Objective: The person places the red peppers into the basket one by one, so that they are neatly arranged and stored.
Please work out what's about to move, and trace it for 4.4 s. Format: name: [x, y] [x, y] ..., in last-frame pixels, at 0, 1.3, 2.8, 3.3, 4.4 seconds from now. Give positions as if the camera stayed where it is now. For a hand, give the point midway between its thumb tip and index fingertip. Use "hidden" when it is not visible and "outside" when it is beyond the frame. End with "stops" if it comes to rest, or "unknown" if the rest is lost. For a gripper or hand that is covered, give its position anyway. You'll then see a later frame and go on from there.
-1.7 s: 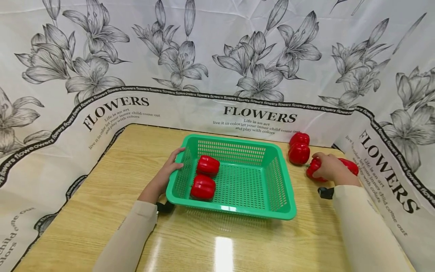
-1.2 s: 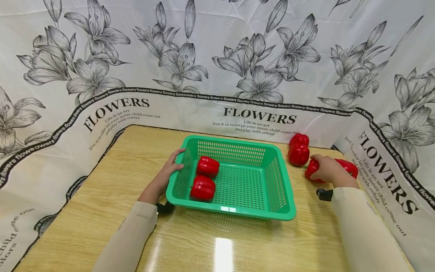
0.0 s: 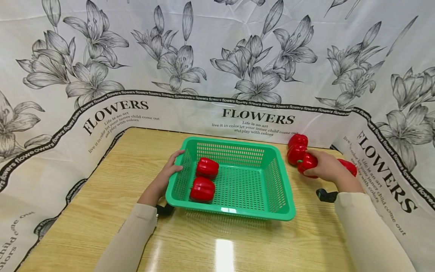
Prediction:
red bell pepper: [309, 165] [298, 157] [266, 163] [255, 170] [237, 180]
right hand: [309, 161] [300, 154] [268, 162] [257, 168] [239, 177]

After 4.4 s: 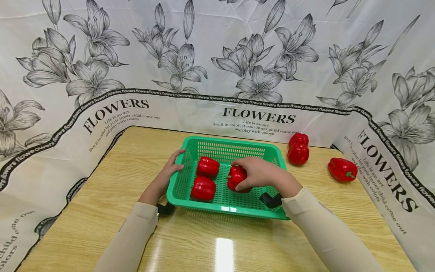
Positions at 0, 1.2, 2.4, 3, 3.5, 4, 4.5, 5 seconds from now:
red bell pepper: [238, 179] [231, 192] stops
right hand: [240, 176] [232, 188] [238, 184] [251, 175] [265, 166] [280, 160] [292, 158] [304, 156]

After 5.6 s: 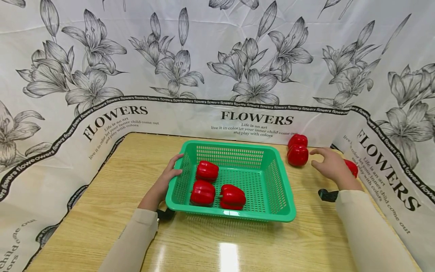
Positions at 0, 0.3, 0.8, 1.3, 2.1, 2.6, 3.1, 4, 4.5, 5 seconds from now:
red bell pepper: [347, 168] [347, 168] [347, 168] [339, 169] [340, 174] [340, 176] [339, 178] [322, 168] [313, 166] [307, 164]
right hand: [316, 157] [321, 157] [331, 160] [336, 164] [344, 169] unknown

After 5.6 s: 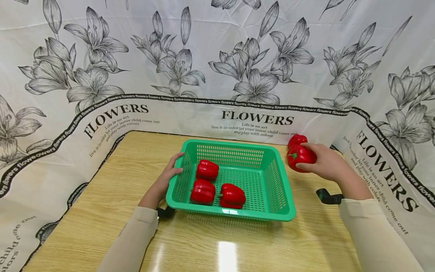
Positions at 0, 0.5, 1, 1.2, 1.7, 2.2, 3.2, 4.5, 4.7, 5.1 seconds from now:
red bell pepper: [301, 159] [295, 156] [287, 155] [284, 155] [274, 155] [261, 155] [245, 159] [238, 166] [235, 167] [235, 168]
right hand: [304, 154] [298, 151] [289, 150] [285, 150] [276, 150] [264, 152] [247, 155] [239, 162] [238, 164] [237, 166]

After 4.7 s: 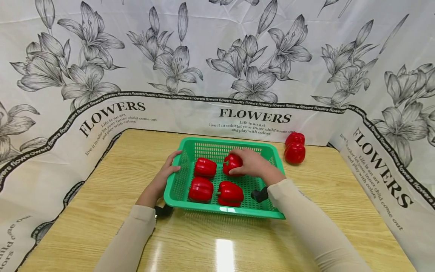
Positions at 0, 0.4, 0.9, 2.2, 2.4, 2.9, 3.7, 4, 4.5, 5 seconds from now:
right hand: [236, 162] [235, 164] [235, 165] [238, 158] [243, 156] [259, 146] [282, 136] [289, 138] [292, 143] [293, 148]

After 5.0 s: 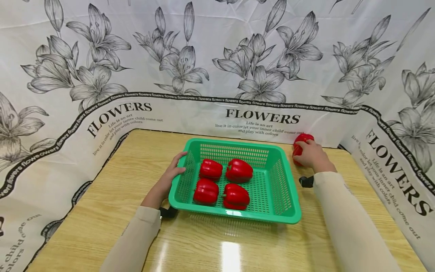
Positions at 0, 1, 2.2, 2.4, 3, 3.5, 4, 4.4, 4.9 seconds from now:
red bell pepper: [300, 156] [302, 159] [307, 165] [308, 164] [309, 163] [306, 161] [300, 158] [297, 157] [286, 160]
right hand: [302, 150] [305, 155] [309, 162] [310, 162] [310, 160] [309, 157] [306, 155] [302, 153] [292, 157]

